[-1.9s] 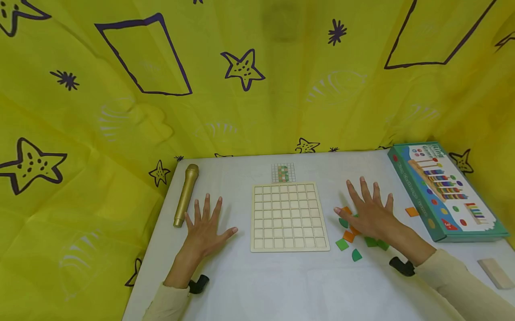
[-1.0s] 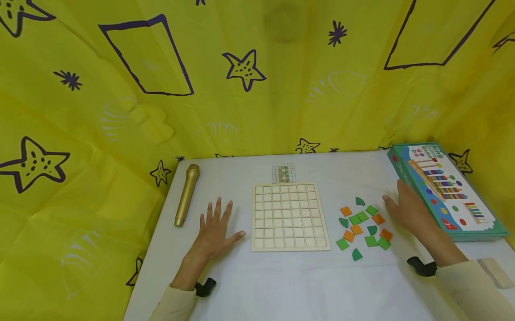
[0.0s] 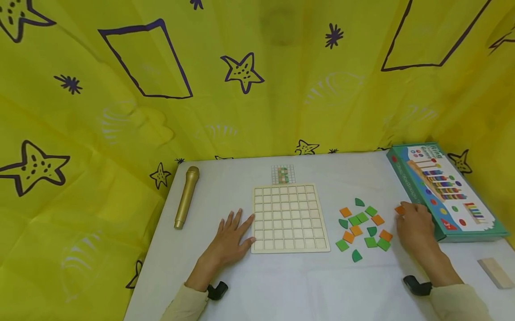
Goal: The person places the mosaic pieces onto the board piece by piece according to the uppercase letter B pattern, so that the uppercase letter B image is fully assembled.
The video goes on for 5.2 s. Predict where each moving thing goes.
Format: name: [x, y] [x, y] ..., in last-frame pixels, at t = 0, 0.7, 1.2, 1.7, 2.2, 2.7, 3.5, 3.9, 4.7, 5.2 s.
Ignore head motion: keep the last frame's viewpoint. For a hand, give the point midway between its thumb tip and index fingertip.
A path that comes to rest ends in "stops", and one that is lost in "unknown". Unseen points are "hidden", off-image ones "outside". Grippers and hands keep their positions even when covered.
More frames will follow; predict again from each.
orange square tile: [399, 210] [396, 210] [387, 204] [329, 189] [285, 195] [274, 196] stops
right hand: [406, 212] [405, 213] [395, 205] [335, 190] [290, 194] [279, 198] [278, 201] [304, 193] [382, 210] [378, 205]

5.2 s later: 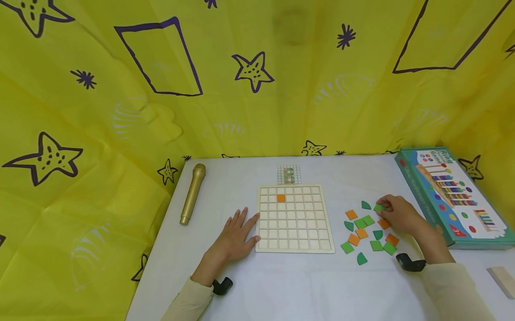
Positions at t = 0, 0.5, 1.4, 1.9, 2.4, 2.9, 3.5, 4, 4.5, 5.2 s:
light green square tile: [379, 208] [377, 201] [326, 190] [296, 195] [289, 198] stops
dark green quarter-circle tile: [365, 205] [365, 205] [365, 205] [365, 205] [365, 205] [365, 205] [365, 205] [365, 204] [363, 202] [347, 196]
right hand: [384, 209] [383, 203] [330, 189] [299, 195] [293, 199] [296, 199] [358, 193] [371, 205] [368, 204] [350, 195]

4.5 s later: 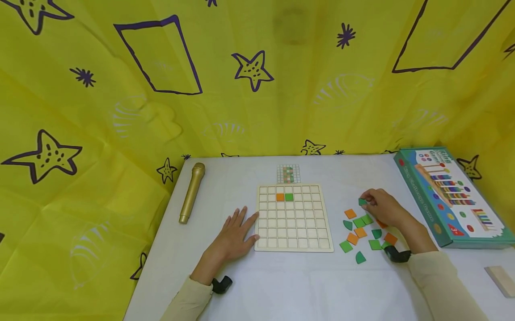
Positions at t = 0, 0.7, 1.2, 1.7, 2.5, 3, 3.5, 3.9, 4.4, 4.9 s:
dark green quarter-circle tile: [362, 202] [346, 195] [310, 194] [300, 196] stops
light green square tile: [367, 219] [367, 219] [367, 219] [367, 219] [367, 219] [367, 219] [365, 213] [364, 209] [361, 204] [355, 201]
right hand: [367, 203] [349, 195] [314, 195] [302, 198] [309, 198] [361, 202] [376, 211] [367, 211] [364, 205] [359, 202]

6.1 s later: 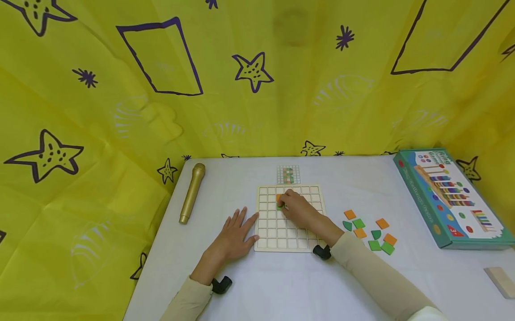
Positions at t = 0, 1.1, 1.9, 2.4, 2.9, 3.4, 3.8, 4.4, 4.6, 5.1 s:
orange square tile: [349, 215] hidden [348, 210] [344, 206] [330, 201] [303, 202] [298, 206] stops
right hand: [284, 209] [344, 211] [354, 212] [349, 206] [334, 200] [306, 202] [302, 208] [307, 208] [322, 206] [378, 215]

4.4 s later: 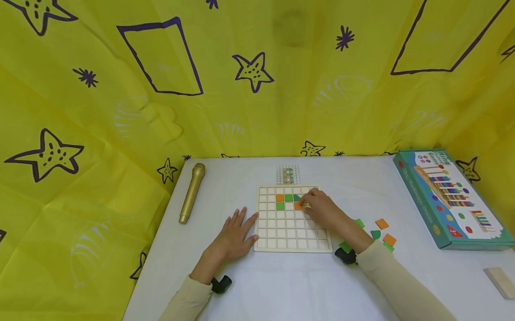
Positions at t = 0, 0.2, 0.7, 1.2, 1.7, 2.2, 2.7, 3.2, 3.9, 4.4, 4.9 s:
orange square tile: [381, 224] [381, 224] [381, 221] [380, 219] [377, 214] [359, 204] [312, 204] [284, 213] stops
right hand: [306, 208] [322, 207] [377, 215] [386, 220] [382, 216] [363, 206] [316, 204] [286, 214] [284, 217] [319, 215] [369, 222]

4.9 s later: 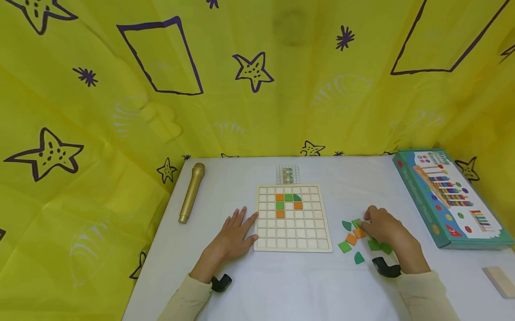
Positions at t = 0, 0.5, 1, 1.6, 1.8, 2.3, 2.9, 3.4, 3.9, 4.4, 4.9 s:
light green square tile: [356, 223] [357, 215] [351, 211] [321, 209] [306, 211] [291, 213] stops
dark green quarter-circle tile: [347, 225] [347, 225] [347, 225] [347, 225] [347, 225] [347, 225] [347, 225] [346, 222] [344, 217] [341, 216] [339, 215]
right hand: [368, 222] [363, 216] [355, 213] [326, 209] [309, 210] [295, 217] [298, 216] [346, 224] [347, 216] [345, 219] [342, 218]

